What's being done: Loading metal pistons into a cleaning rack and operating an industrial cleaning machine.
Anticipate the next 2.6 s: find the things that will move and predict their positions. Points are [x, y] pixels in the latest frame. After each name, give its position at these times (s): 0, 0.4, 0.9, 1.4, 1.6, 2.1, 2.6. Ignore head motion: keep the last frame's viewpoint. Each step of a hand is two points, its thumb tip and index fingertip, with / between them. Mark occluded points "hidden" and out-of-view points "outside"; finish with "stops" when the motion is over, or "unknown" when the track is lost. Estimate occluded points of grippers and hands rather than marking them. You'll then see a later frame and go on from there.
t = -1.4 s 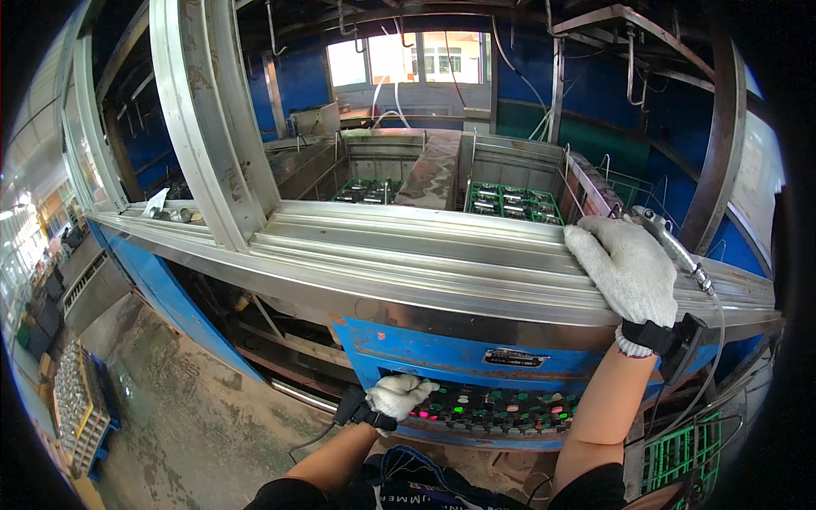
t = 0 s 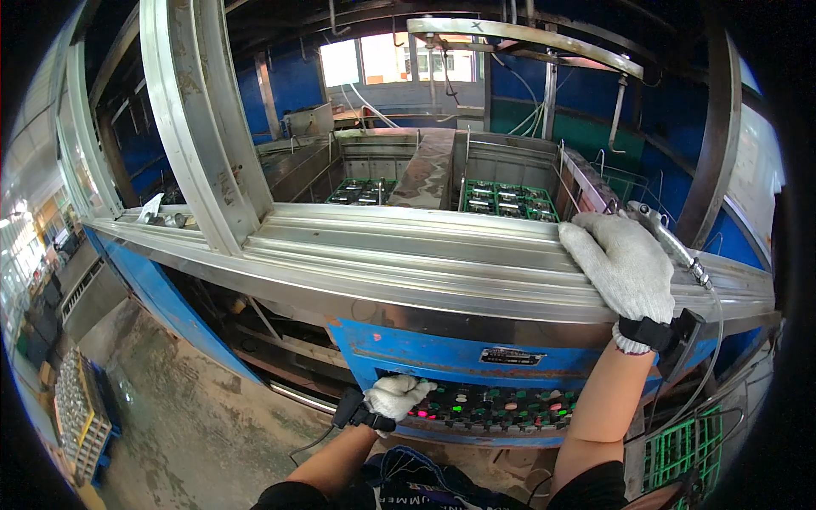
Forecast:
metal air blow gun with hose: [648, 217] [648, 217] [648, 217] [648, 217] [648, 217] [649, 214] [740, 409]
left hand: [425, 388]/[425, 386] [424, 387]/[422, 387] [425, 390]/[415, 399] [446, 446]/[444, 444] [439, 453]/[428, 452] [441, 463]/[423, 468] [474, 471]/[470, 466]
right hand: [570, 228]/[584, 234] [571, 228]/[587, 238] [570, 231]/[587, 228] [564, 260]/[583, 238] [620, 280]/[649, 242] [663, 246]/[671, 255] [711, 421]/[742, 392]

